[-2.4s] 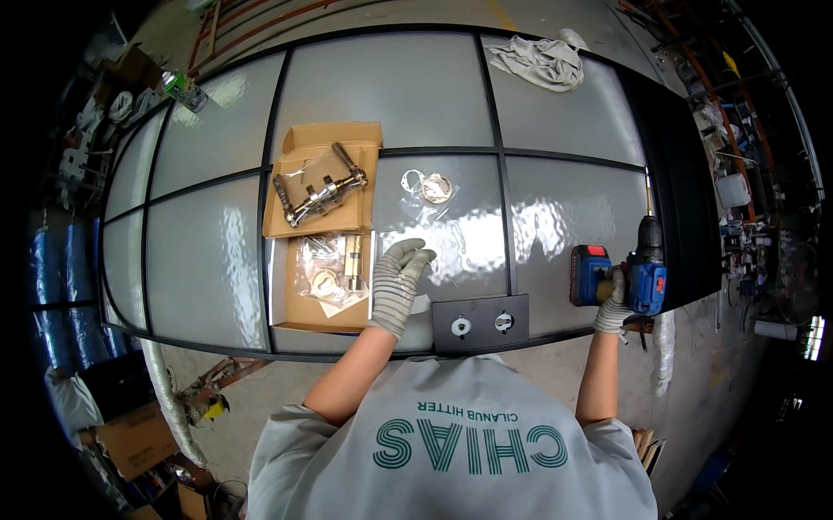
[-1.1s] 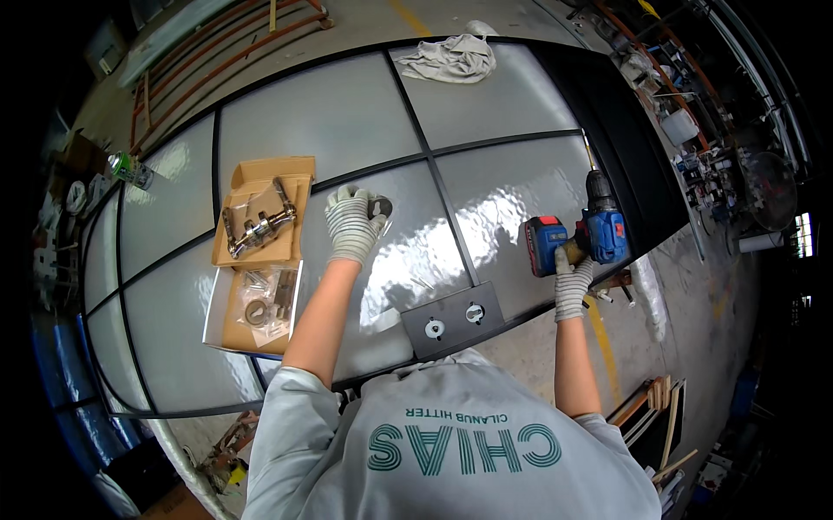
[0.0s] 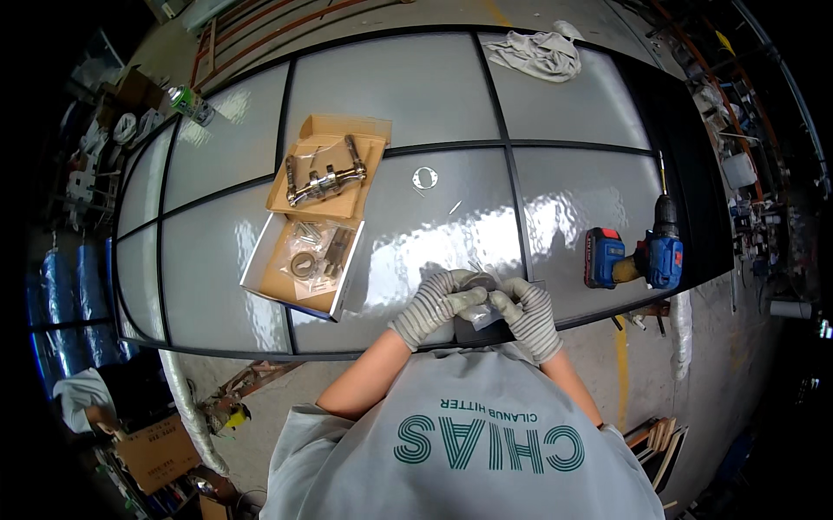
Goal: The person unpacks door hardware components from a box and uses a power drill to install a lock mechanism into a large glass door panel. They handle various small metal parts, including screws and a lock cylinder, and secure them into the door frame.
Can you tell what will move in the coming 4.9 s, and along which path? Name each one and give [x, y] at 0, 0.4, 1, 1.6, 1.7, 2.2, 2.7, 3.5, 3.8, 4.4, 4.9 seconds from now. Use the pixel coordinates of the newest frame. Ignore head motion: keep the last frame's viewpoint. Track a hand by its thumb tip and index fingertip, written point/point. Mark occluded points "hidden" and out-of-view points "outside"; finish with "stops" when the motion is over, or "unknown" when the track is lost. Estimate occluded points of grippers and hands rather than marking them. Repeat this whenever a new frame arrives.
round brass lock rosette: [479, 286] [441, 333] [410, 275] [417, 261] [418, 258] [386, 280] [373, 291] stops
small clear plastic bag: [480, 304] [454, 343] [416, 285] [419, 270] [420, 267] [381, 292] [372, 307] stops
green-handled knife: hidden hidden hidden hidden hidden [280, 401] [367, 437] [294, 473] [305, 486] [313, 460] [407, 410]
left hand: [484, 295]/[492, 286] [429, 326]/[433, 318] [260, 437]/[265, 441] [239, 414]/[246, 415] [233, 428]/[241, 426] [274, 400]/[281, 394] [353, 462]/[365, 451] [291, 515]/[296, 511] [268, 505]/[272, 501] [279, 470]/[281, 466] [334, 384]/[326, 367]
right hand: [495, 296]/[498, 297] [463, 329]/[478, 333] [427, 278]/[432, 273] [440, 260]/[458, 251] [427, 265]/[448, 255] [402, 293]/[417, 287] [362, 437]/[353, 429] [283, 471]/[287, 469] [304, 488]/[310, 487] [314, 466]/[319, 462] [404, 412]/[400, 412]

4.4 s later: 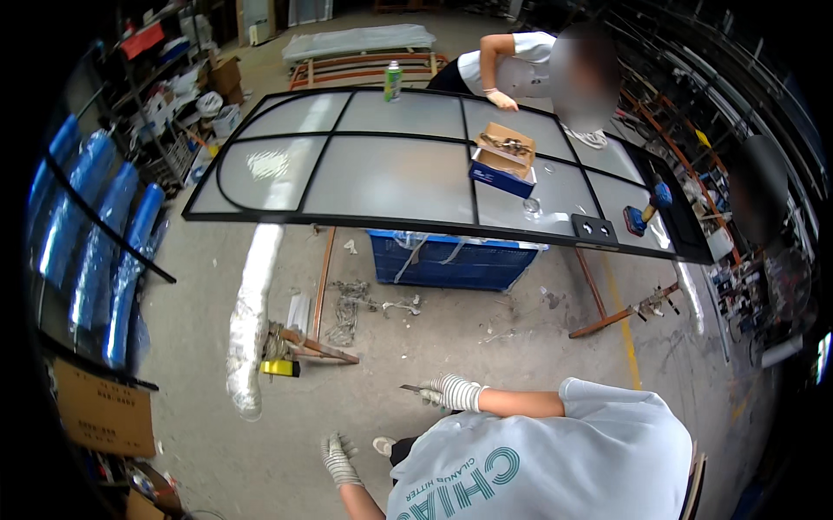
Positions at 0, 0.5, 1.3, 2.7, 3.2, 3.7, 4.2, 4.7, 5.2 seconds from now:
round brass lock rosette: [531, 207] [531, 207] [531, 204] [564, 177] [562, 170] [579, 173] [580, 184] [576, 185] [592, 172]
small clear plastic bag: [532, 211] [532, 211] [535, 205] [571, 171] [570, 163] [589, 164] [584, 172] [581, 174] [597, 160]
green-handled knife: [420, 389] [539, 307] [569, 226] [561, 188] [600, 188] [586, 177] [590, 184] [586, 188] [599, 180]
left hand: [334, 432]/[335, 431] [497, 263]/[489, 254] [535, 209]/[527, 208] [562, 179]/[557, 180] [559, 171]/[555, 172] [577, 176]/[571, 173] [580, 185]/[575, 190] [575, 188]/[569, 187] [593, 174]/[584, 177]
right hand: [423, 393]/[424, 396] [539, 306]/[531, 313] [571, 226]/[566, 228] [563, 189]/[562, 193] [597, 186]/[595, 193] [584, 173]/[579, 181] [596, 187]/[593, 189] [594, 196]/[593, 198] [599, 178]/[593, 186]

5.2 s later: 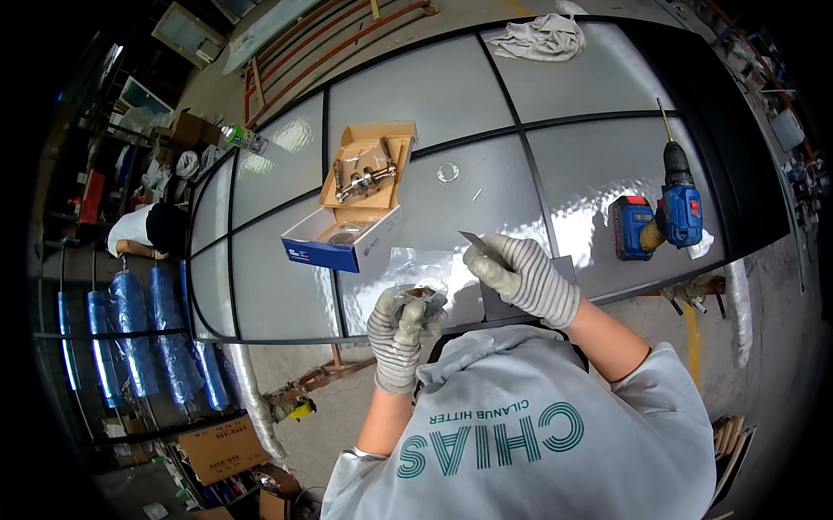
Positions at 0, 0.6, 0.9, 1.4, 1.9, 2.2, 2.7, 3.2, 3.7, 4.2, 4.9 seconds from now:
round brass lock rosette: [416, 302] [408, 375] [373, 435] [365, 502] [344, 511] [336, 505] [314, 492] [326, 483] [369, 495] [393, 480] [474, 388]
small clear plastic bag: [418, 276] [405, 367] [365, 423] [356, 496] [340, 508] [334, 503] [312, 492] [320, 486] [365, 500] [337, 466] hidden
green-handled knife: [487, 251] [415, 352] [376, 421] [370, 437] [303, 418] [319, 417] hidden hidden hidden hidden hidden
left hand: [419, 306]/[420, 291] [413, 376]/[393, 354] [372, 436]/[370, 424] [359, 504]/[362, 496] [339, 514]/[344, 509] [332, 509]/[337, 504] [310, 497]/[313, 492] [319, 485]/[324, 478] [371, 492]/[369, 488] [388, 483]/[389, 470] [453, 388]/[483, 379]
right hand: [467, 270]/[474, 268] [413, 373]/[418, 365] [374, 428]/[376, 419] [356, 436]/[363, 436] [297, 415]/[298, 412] [310, 415]/[311, 408] [301, 435]/[313, 434] [306, 483]/[314, 482] [363, 501]/[367, 491] [346, 466]/[351, 463] [470, 385]/[468, 374]

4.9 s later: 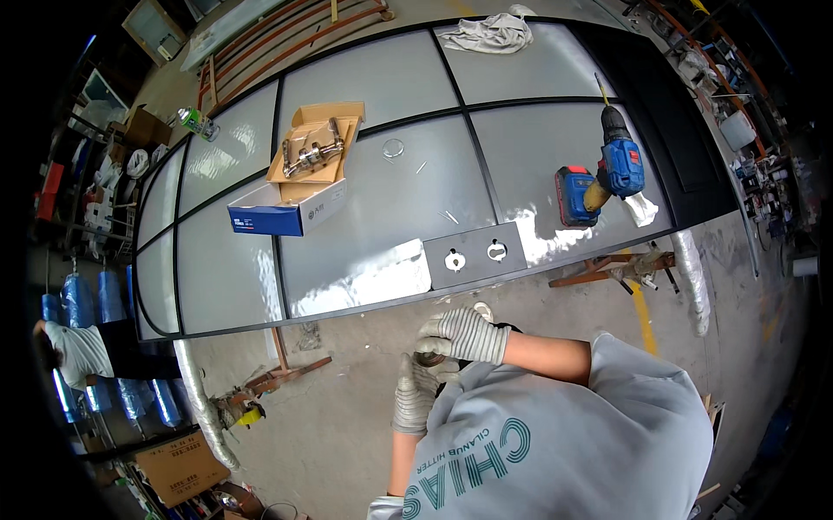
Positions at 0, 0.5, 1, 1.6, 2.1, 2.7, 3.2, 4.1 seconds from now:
round brass lock rosette: [427, 356] [404, 273] [388, 254] [405, 238] [399, 232] [402, 233] [395, 215] [400, 219]
silver screw post: [452, 217] [452, 217] hidden hidden hidden [463, 213] [418, 205] [421, 219]
left hand: [405, 356]/[436, 346] [379, 265]/[410, 252] [362, 241]/[401, 235] [384, 232]/[411, 227] [381, 231]/[401, 224] [381, 230]/[403, 224] [367, 215]/[390, 196] [398, 230]/[402, 201]
right hand: [423, 353]/[420, 344] [455, 219]/[456, 208] [449, 209]/[452, 208] [471, 203]/[469, 196] [467, 197]/[466, 192] [464, 215]/[472, 212] [426, 200]/[425, 193] [429, 215]/[432, 206]

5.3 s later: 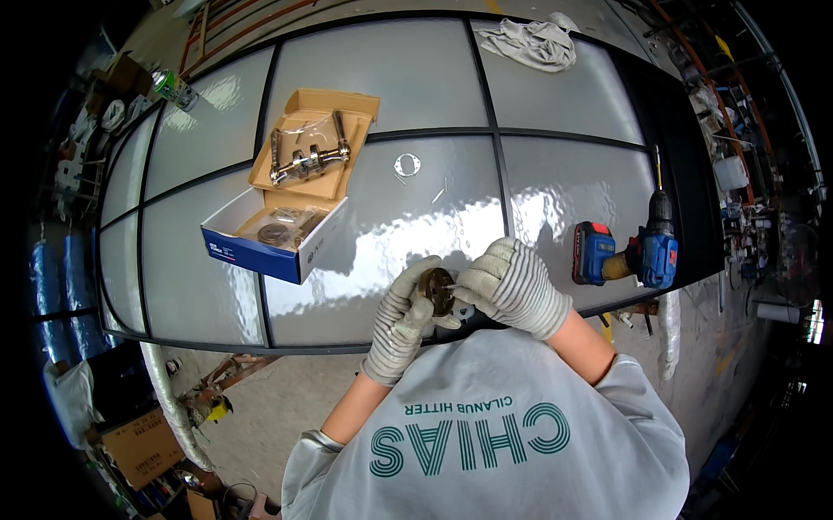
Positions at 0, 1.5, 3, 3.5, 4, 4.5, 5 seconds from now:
round brass lock rosette: [436, 290] [441, 282] [404, 275] [409, 282] [419, 285] [423, 285] [444, 283]
silver screw post: [450, 287] [454, 289] [404, 280] [402, 286] [414, 292] [426, 290] hidden
silver screw post: [437, 196] [437, 196] [427, 193] [427, 272] [436, 278] [446, 278] [452, 279]
left hand: [432, 307]/[437, 261] [394, 261]/[454, 280] [403, 294]/[402, 253] [428, 310]/[398, 250] [440, 316]/[412, 252] [443, 319]/[419, 258] [394, 273]/[435, 273]
right hand: [460, 295]/[467, 281] [466, 301]/[467, 290] [436, 197]/[433, 191] [444, 275]/[441, 262] [450, 280]/[456, 270] [453, 283]/[463, 272] [460, 288]/[468, 278]

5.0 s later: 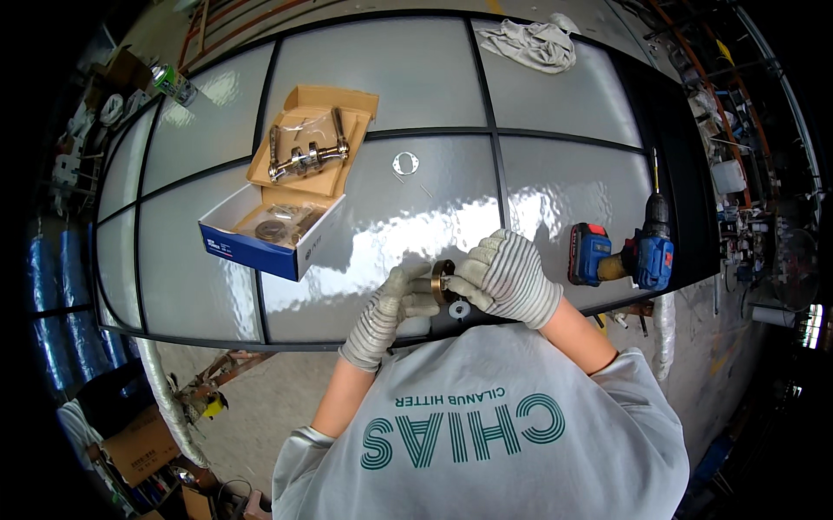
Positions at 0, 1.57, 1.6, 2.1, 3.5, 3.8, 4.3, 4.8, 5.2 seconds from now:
round brass lock rosette: [441, 282] [435, 302] [434, 301] [437, 297] [439, 304] [440, 302] [434, 296] [437, 297] [444, 315]
silver screw post: hidden [447, 317] [446, 317] hidden hidden hidden [447, 298] [450, 298] [456, 329]
silver screw post: [449, 278] [451, 292] [450, 291] [444, 296] hidden hidden [452, 292] hidden hidden
left hand: [391, 271]/[432, 272] [344, 266]/[406, 258] [357, 266]/[411, 261] [420, 293]/[447, 296] [433, 310]/[457, 303] [438, 318]/[459, 287] [441, 310]/[448, 281] [442, 318]/[448, 276] [434, 311]/[458, 294]
right hand: [457, 287]/[464, 277] [456, 308]/[473, 296] [456, 305]/[473, 295] [450, 307]/[460, 295] [449, 298]/[457, 288] [447, 300]/[456, 293] [454, 305]/[464, 294] [456, 307]/[464, 300] [451, 313]/[461, 301]

